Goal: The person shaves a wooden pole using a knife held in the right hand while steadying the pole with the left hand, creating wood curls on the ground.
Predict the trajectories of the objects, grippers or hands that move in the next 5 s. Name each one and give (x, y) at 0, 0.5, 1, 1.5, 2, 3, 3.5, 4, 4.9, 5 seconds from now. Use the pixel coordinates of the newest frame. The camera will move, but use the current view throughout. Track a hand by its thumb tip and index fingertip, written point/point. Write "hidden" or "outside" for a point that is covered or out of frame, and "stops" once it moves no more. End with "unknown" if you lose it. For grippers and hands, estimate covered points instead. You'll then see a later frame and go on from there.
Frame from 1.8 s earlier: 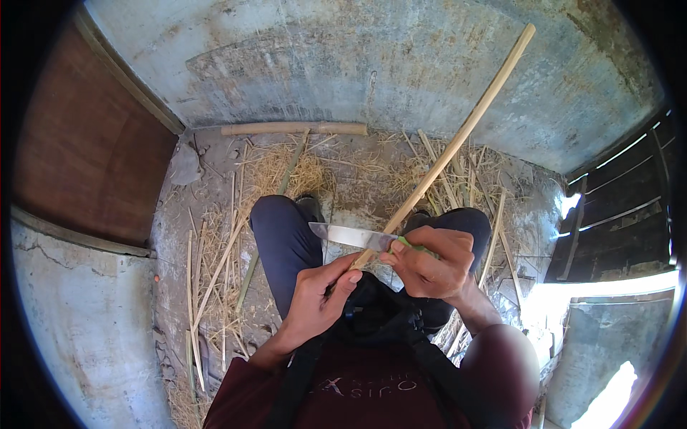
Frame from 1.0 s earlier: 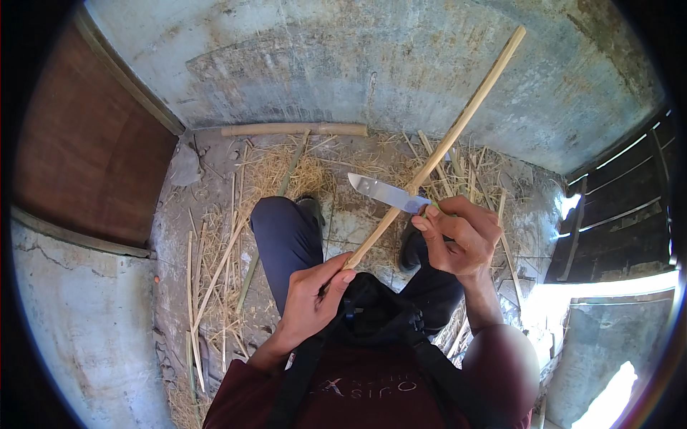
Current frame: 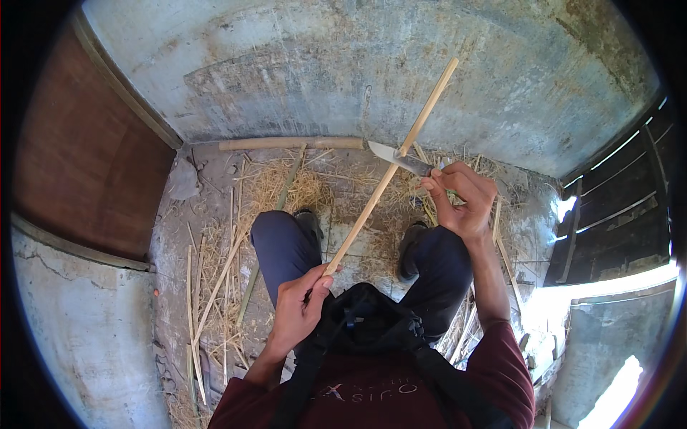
long pale wooden stick: (392, 169) (379, 188) (353, 196) (389, 153) (381, 181) (358, 148) (359, 146) (363, 146) (366, 151) (366, 154)
knife with green handle: (414, 165) (453, 126) (476, 144) (431, 105) (431, 114) (355, 161) (359, 155) (366, 145) (385, 127) (387, 130)
left hand: (328, 278)/(336, 267) (320, 288)/(327, 279) (309, 279)/(319, 281) (345, 237)/(351, 250) (372, 213)/(372, 213) (353, 183)/(347, 184) (353, 183)/(346, 188) (353, 185)/(346, 188) (353, 197)/(346, 199) (351, 200)/(344, 202)
right hand: (428, 176)/(438, 181) (456, 133)/(467, 140) (469, 146)/(478, 145) (424, 120)/(427, 109) (413, 130)/(413, 130) (365, 172)/(372, 166) (367, 165)/(374, 162) (374, 152)/(380, 148) (392, 135)/(397, 135) (396, 134)/(401, 135)

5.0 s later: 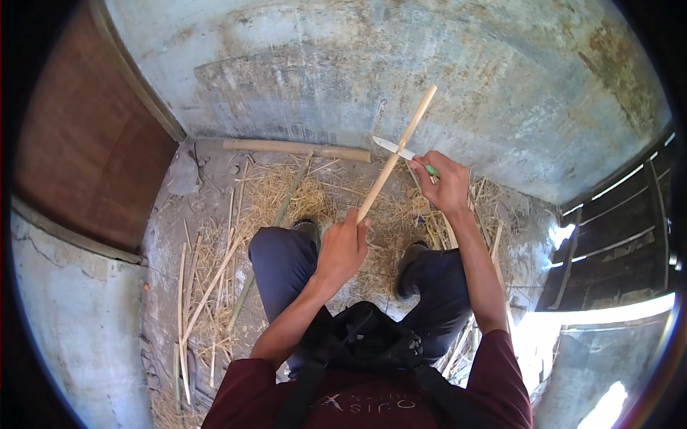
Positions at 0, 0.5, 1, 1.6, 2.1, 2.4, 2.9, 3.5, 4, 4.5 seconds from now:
long pale wooden stick: (383, 177) (377, 173) (411, 183) (393, 172) (390, 168) (392, 168) (395, 167) (397, 169) (392, 183) (370, 196)
knife with green handle: (408, 154) (476, 150) (468, 125) (398, 171) (383, 182) (381, 180) (391, 172) (418, 156) (444, 149) (456, 159)
left hand: (364, 223)/(356, 223) (348, 238)/(341, 246) (386, 224)/(372, 234) (382, 203)/(374, 210) (379, 198)/(373, 201) (378, 201)/(370, 202) (378, 204)/(368, 205) (376, 207)/(370, 207) (365, 227)/(356, 226) (345, 250)/(335, 255)
right hand: (417, 160)/(422, 161) (462, 146)/(469, 147) (454, 136)/(457, 130) (407, 179)/(411, 170) (389, 195)/(397, 188) (388, 192)/(395, 189) (396, 183)/(404, 182) (418, 165)/(426, 167) (439, 154)/(445, 158) (451, 152)/(458, 158)

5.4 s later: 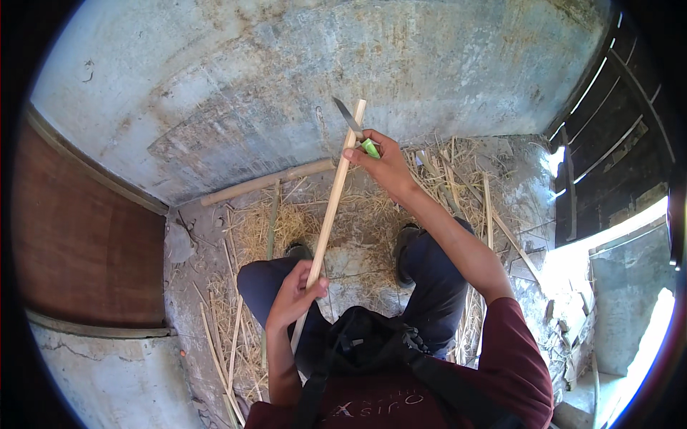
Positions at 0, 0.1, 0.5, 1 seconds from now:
long pale wooden stick: (330, 218) (330, 216) (336, 217) (315, 188)
knife with green handle: (357, 129) (359, 126) (372, 118) (360, 135)
left hand: (325, 277)/(324, 274) (322, 291)/(323, 289) (323, 295)/(329, 300) (304, 283)/(317, 294)
right hand: (345, 151)/(348, 145) (346, 151)/(350, 143) (359, 143)/(361, 136) (363, 145)/(366, 129)

